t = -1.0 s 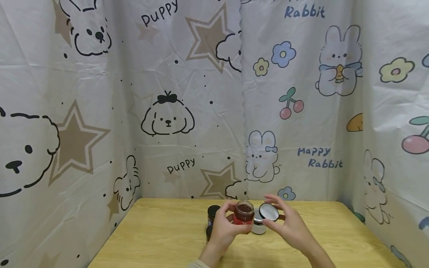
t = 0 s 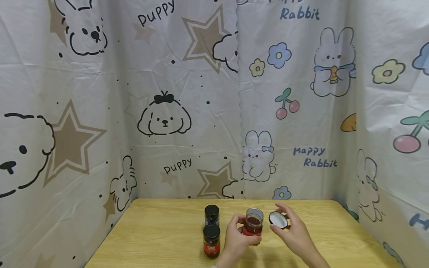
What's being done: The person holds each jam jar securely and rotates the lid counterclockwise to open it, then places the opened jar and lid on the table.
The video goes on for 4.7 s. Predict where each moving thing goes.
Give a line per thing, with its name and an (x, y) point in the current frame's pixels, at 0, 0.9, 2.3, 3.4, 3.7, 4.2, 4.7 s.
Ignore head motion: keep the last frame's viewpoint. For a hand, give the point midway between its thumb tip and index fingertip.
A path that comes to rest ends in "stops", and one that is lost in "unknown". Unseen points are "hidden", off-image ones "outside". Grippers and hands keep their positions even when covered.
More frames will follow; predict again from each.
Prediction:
wide glass jam jar with red label: (253, 229) (261, 240) stops
wide black lid with white inside: (278, 220) (288, 242) (288, 246) stops
left hand: (254, 226) (262, 236) stops
right hand: (270, 212) (281, 233) (280, 240) stops

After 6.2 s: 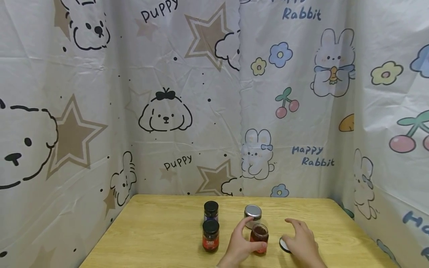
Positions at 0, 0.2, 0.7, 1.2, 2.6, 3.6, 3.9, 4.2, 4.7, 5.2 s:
slim glass jam jar with red label: (210, 237) (210, 237) (210, 237) (210, 237) (210, 238) (204, 238) (205, 237) (206, 234) (209, 233) (213, 229)
small black jar lid: (210, 225) (210, 225) (210, 225) hidden (210, 225) (210, 226) (212, 225) (215, 224) (220, 223) (227, 218)
left hand: (259, 225) (258, 222) (254, 212) (234, 204) (209, 229) (211, 236) (212, 233) (213, 229) (214, 228) (219, 225)
right hand: (282, 224) (280, 220) (274, 212) (261, 207) (213, 219) (204, 223) (206, 223) (208, 220) (213, 218) (222, 212)

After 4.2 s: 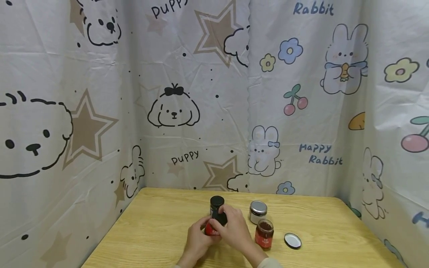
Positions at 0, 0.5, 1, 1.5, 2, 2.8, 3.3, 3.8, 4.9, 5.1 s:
slim glass jam jar with red label: (213, 228) (216, 226) (221, 223) (228, 208) stops
small black jar lid: (221, 219) (226, 217) (233, 213) (242, 203) stops
left hand: (219, 223) (220, 222) (225, 220) (231, 206) stops
right hand: (214, 215) (219, 213) (228, 207) (238, 195) (238, 195) (238, 197) (237, 198) (238, 199) (238, 195) (238, 195)

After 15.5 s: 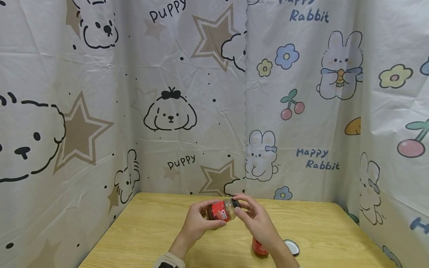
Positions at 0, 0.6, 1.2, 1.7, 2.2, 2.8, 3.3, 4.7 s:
right hand: (233, 201) (232, 201) (233, 203) (232, 204) (232, 206) (232, 204) (233, 205) (242, 197)

